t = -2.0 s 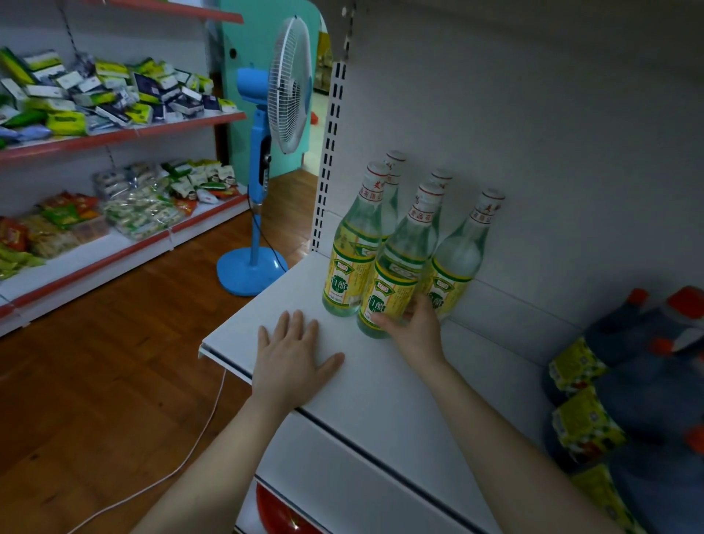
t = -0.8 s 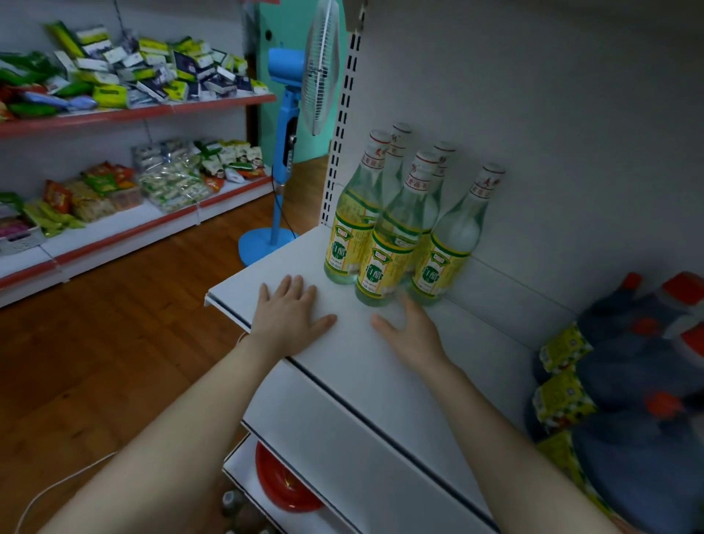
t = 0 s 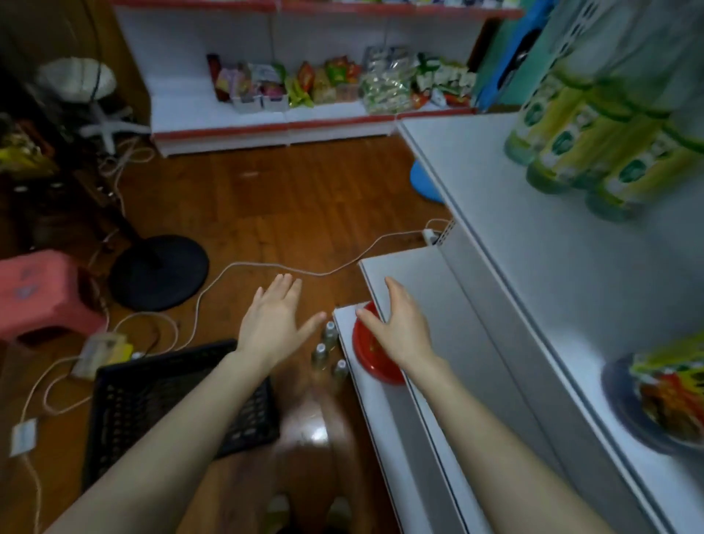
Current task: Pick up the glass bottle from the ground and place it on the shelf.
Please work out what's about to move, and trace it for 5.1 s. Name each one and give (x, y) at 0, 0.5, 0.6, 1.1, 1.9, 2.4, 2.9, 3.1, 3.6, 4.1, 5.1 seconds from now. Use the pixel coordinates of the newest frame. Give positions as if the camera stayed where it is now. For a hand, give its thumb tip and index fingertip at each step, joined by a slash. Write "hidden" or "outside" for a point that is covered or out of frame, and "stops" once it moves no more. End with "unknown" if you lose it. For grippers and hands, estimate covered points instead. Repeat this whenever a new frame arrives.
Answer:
clear glass bottle with yellow label: (341, 371) (341, 371) (341, 371) (338, 374) (345, 391) (352, 367) (452, 265) (527, 211) (625, 152) (615, 159) (643, 153)
clear glass bottle with yellow label: (320, 356) (320, 356) (320, 356) (319, 357) (319, 365) (296, 344) (345, 229) (407, 154) (513, 85) (528, 95) (530, 101)
left hand: (327, 308)/(297, 269) (317, 386)/(301, 363) (316, 388)/(300, 369) (327, 365)/(307, 348) (330, 378)/(315, 358) (310, 367)/(297, 326) (368, 262)/(349, 188) (438, 182)/(411, 104) (541, 96)/(521, 45) (560, 105)/(540, 59) (550, 117)/(543, 64)
right hand: (359, 304)/(387, 271) (342, 400)/(364, 380) (340, 403)/(359, 386) (329, 393)/(342, 378) (331, 400)/(347, 387) (325, 395)/(350, 370) (393, 315)/(430, 287) (454, 265)/(496, 234) (538, 207)/(589, 182) (536, 198)/(582, 193) (566, 201)/(605, 193)

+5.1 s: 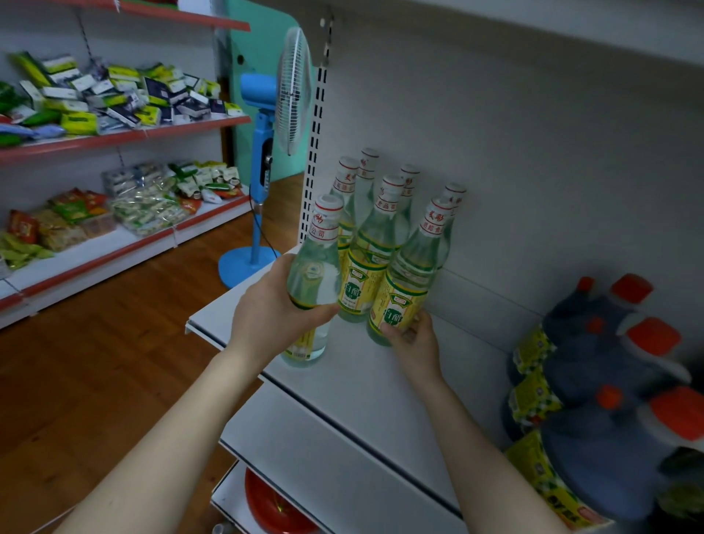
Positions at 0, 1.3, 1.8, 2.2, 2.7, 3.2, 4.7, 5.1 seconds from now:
clear glass bottle with yellow label: (313, 284) (314, 283) (313, 282) (303, 256) stops
left hand: (340, 303)/(308, 254) (341, 302)/(310, 256) (321, 354)/(302, 310) (314, 319)/(285, 293) (315, 309)/(291, 286) (312, 307)/(292, 286) outside outside
right hand: (380, 327)/(400, 305) (376, 330)/(400, 317) (364, 379)/(389, 352) (366, 382)/(389, 351) (364, 380)/(389, 355) (366, 380)/(389, 353) outside/(234, 478) outside

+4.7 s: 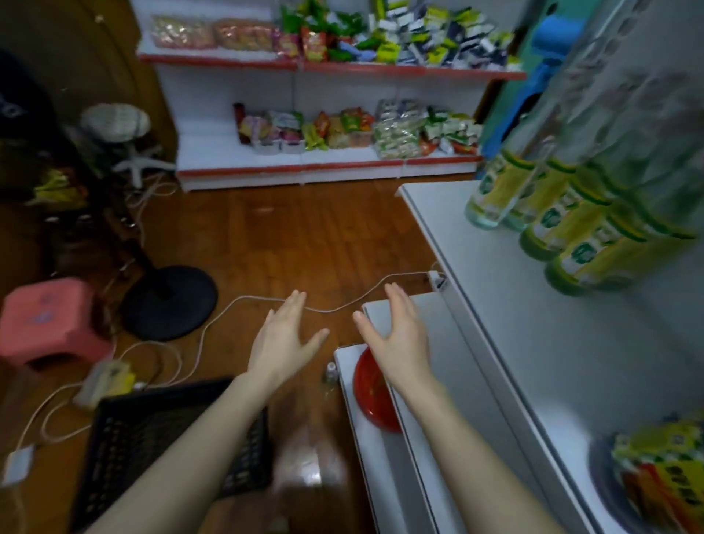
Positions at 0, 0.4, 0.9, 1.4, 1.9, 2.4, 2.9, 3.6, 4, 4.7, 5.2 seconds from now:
clear glass bottle with yellow label: (330, 375) (330, 375) (330, 375) (329, 375) (320, 383) (305, 332) (405, 220) (590, 187) (562, 207) (552, 214) (556, 206)
left hand: (330, 325)/(303, 283) (296, 393)/(275, 360) (318, 404)/(300, 384) (328, 392)/(323, 379) (318, 404)/(315, 387) (300, 382)/(292, 336) (385, 309)/(373, 237) (481, 261)/(477, 203) (462, 259)/(459, 232) (458, 252)/(459, 230) (457, 254)/(460, 228)
right hand: (356, 310)/(385, 277) (327, 385)/(354, 368) (324, 396)/(342, 384) (319, 384)/(330, 372) (310, 391)/(317, 379) (288, 351)/(301, 324) (371, 258)/(409, 209) (559, 195)/(622, 160) (529, 214)/(588, 183) (488, 252)/(526, 236) (494, 239)/(527, 234)

